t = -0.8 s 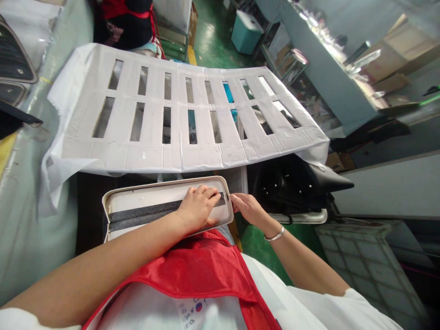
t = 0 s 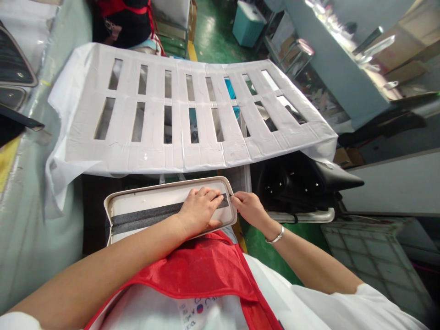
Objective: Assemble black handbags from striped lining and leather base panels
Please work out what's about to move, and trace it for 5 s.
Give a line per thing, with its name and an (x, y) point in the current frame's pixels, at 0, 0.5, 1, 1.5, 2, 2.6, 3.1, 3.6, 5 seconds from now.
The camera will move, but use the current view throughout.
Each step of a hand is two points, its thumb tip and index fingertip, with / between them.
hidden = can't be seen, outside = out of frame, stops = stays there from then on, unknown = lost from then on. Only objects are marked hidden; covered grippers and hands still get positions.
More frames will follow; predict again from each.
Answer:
white bag base panel with dark stripe: (170, 211) (171, 209) (169, 209) (170, 210) (172, 208) (179, 210) stops
left hand: (221, 221)/(223, 198) (221, 218)/(223, 193) (220, 219)/(222, 195) (221, 219)/(223, 195) (222, 217)/(223, 194) (97, 222)/(94, 224) (115, 221)/(108, 220) (168, 190)/(172, 184) (176, 196)/(173, 192)
right hand: (232, 197)/(237, 207) (233, 193)/(238, 204) (231, 196)/(234, 205) (228, 196)/(231, 203) (224, 195)/(233, 195) (223, 201)/(233, 200) (224, 197)/(234, 201) (184, 185)/(183, 185) (199, 181)/(194, 178)

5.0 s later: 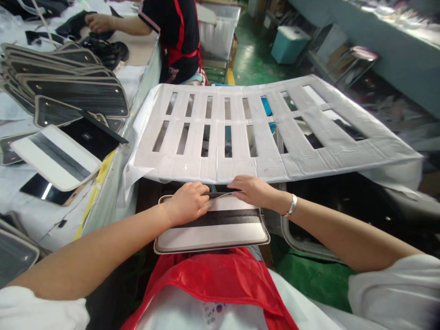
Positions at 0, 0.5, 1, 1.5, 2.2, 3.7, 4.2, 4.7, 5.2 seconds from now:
white bag base panel with dark stripe: (212, 218) (216, 219) (218, 219) (214, 218) (209, 218) (204, 218) (214, 219) (210, 227) (210, 224)
left hand: (211, 205)/(208, 201) (228, 199)/(232, 197) (229, 200)/(230, 200) (227, 205)/(226, 202) (175, 198)/(184, 191) (174, 211)/(185, 202) (199, 209)/(203, 203) (204, 257)/(210, 249) (205, 255)/(204, 252)
right hand: (232, 194)/(227, 191) (247, 196)/(239, 194) (247, 200)/(242, 199) (243, 205)/(242, 204) (194, 199)/(193, 198) (220, 209)/(217, 206) (238, 208)/(234, 204) (227, 258)/(224, 248) (220, 248)/(223, 248)

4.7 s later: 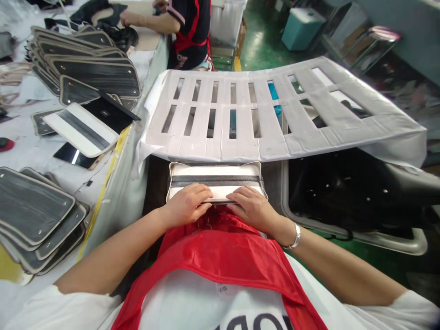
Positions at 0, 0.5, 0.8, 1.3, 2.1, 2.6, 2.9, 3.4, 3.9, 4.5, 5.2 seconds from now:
left hand: (211, 203)/(215, 198) (211, 204)/(210, 205) (210, 204)/(209, 206) (209, 192)/(211, 187) (223, 210)/(227, 205) (224, 208)/(233, 201) (235, 208)/(241, 199) (240, 209)/(246, 200) (180, 209)/(180, 201) (176, 204)/(180, 204) (178, 203)/(182, 202)
right hand: (230, 205)/(227, 199) (224, 201)/(226, 204) (224, 200)/(227, 204) (224, 195)/(226, 198) (245, 202)/(249, 205) (247, 195)/(248, 200) (249, 199)/(253, 191) (254, 196)/(254, 201) (210, 205)/(205, 198) (195, 201)/(200, 204) (197, 199)/(200, 202)

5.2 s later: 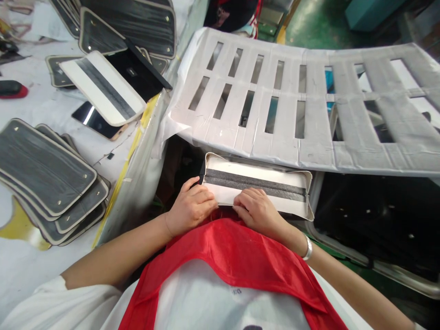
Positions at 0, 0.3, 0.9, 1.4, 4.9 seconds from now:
white bag base panel with dark stripe: (255, 186) (255, 184) (263, 189) (265, 193) (266, 193)
left hand: (214, 206)/(218, 205) (216, 199)/(215, 203) (215, 201)/(218, 180) (217, 202)/(200, 171) unknown
right hand: (236, 206)/(238, 208) (233, 202)/(235, 204) (239, 224)/(232, 205) (257, 226)/(252, 208) unknown

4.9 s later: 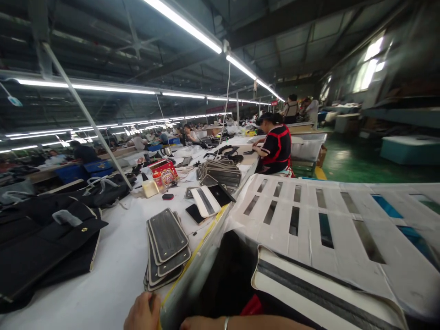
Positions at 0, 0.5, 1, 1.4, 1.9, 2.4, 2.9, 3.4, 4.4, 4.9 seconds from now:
white bag base panel with dark stripe: (320, 295) (320, 295) (320, 295) (302, 302) (302, 316) (296, 313) (296, 314) (297, 318) (301, 321) (300, 312)
yellow plastic scraper: hidden hidden (250, 273) outside outside outside outside outside outside outside

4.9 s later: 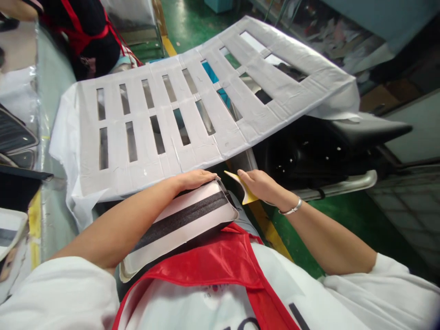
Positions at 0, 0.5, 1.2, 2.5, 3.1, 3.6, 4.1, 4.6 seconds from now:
yellow plastic scraper: (247, 192) (252, 216) (256, 233) (249, 219) (246, 217) (238, 224) (245, 250) (271, 236)
left hand: (217, 176)/(218, 181) (221, 181)/(219, 183) (239, 235)/(236, 220) (218, 232)/(227, 219) (218, 232)/(228, 218) (214, 238)/(227, 222) (254, 207)/(251, 195) (270, 191)/(263, 173)
right hand: (238, 171)/(244, 189) (248, 196)/(246, 216) (256, 234)/(247, 227) (240, 222)/(241, 223) (239, 220)/(242, 224) (231, 225)/(230, 226) (233, 236)/(227, 240) (249, 219)/(248, 221)

